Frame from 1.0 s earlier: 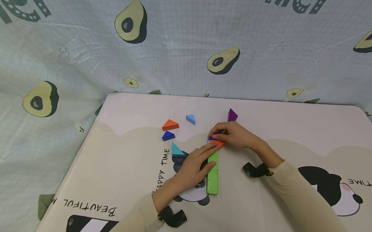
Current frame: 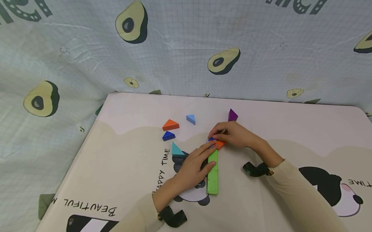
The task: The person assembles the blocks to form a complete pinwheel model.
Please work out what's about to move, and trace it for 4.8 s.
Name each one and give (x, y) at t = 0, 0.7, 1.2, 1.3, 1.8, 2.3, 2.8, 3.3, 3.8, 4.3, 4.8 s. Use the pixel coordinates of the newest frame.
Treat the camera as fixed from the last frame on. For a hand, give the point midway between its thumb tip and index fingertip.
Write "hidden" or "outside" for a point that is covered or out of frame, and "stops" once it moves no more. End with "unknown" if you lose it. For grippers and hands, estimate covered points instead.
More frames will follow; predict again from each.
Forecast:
purple triangle block: (232, 115) (232, 115) (232, 115) (232, 115) (232, 115) (231, 117) (231, 118) (231, 119) (228, 119) (220, 122) (213, 126)
right hand: (209, 137) (209, 137) (210, 137) (210, 137) (222, 118) (229, 112) (228, 114) (229, 116) (227, 115) (217, 118) (211, 123)

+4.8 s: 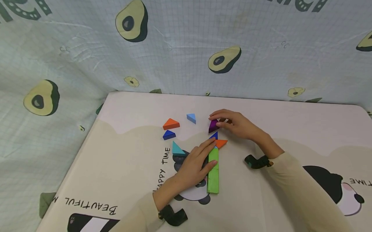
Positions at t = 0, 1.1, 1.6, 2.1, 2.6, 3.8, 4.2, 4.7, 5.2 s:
purple triangle block: (213, 126) (210, 132) stops
right hand: (211, 122) (206, 128) stops

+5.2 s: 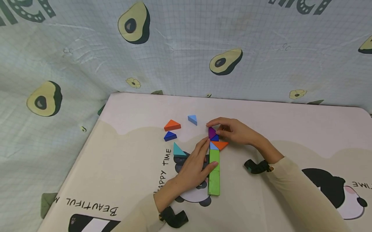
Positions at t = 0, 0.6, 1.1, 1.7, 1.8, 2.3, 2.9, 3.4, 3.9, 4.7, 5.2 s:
small light blue triangle block: (193, 119) (193, 119) (193, 119) (193, 119) (193, 119) (192, 120) (193, 120) (194, 123) (202, 131) (205, 137) (206, 137)
left hand: (212, 151) (212, 150) (204, 142) (193, 120) (192, 119) (190, 121) (192, 120) (193, 122) (201, 131) (204, 136) (205, 136)
right hand: (210, 130) (213, 129) (215, 139) (213, 141) stops

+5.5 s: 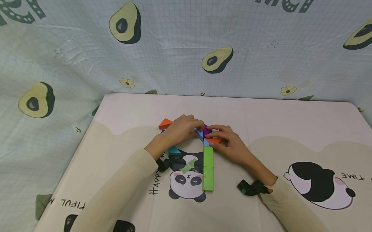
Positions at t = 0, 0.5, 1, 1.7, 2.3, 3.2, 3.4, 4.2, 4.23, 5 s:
left hand: (199, 134) (198, 133) (198, 134) (199, 134) (193, 129) (163, 121) (163, 122) (166, 124) (166, 124) (167, 121)

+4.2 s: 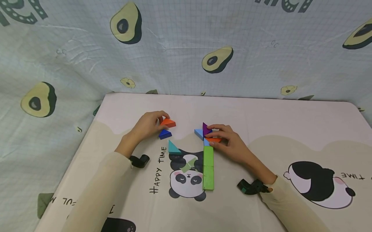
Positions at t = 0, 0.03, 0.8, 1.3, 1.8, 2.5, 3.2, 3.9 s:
orange triangle block: (168, 123) (168, 123) (169, 121) (175, 122) (180, 125) (187, 132) (191, 134) (194, 135)
left hand: (166, 124) (166, 124) (167, 121) (173, 122) (178, 125) (186, 133) (190, 135) (193, 134)

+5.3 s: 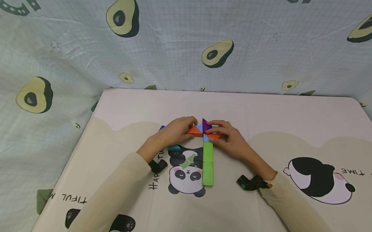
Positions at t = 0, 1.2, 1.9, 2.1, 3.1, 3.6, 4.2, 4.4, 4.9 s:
small dark blue triangle block: (162, 128) (162, 128) hidden hidden (165, 130) (166, 127) (186, 135) (191, 138) (195, 140)
left hand: (193, 131) (195, 131) (188, 126) (182, 124) (162, 129) (165, 128) (184, 135) (189, 138) (193, 141)

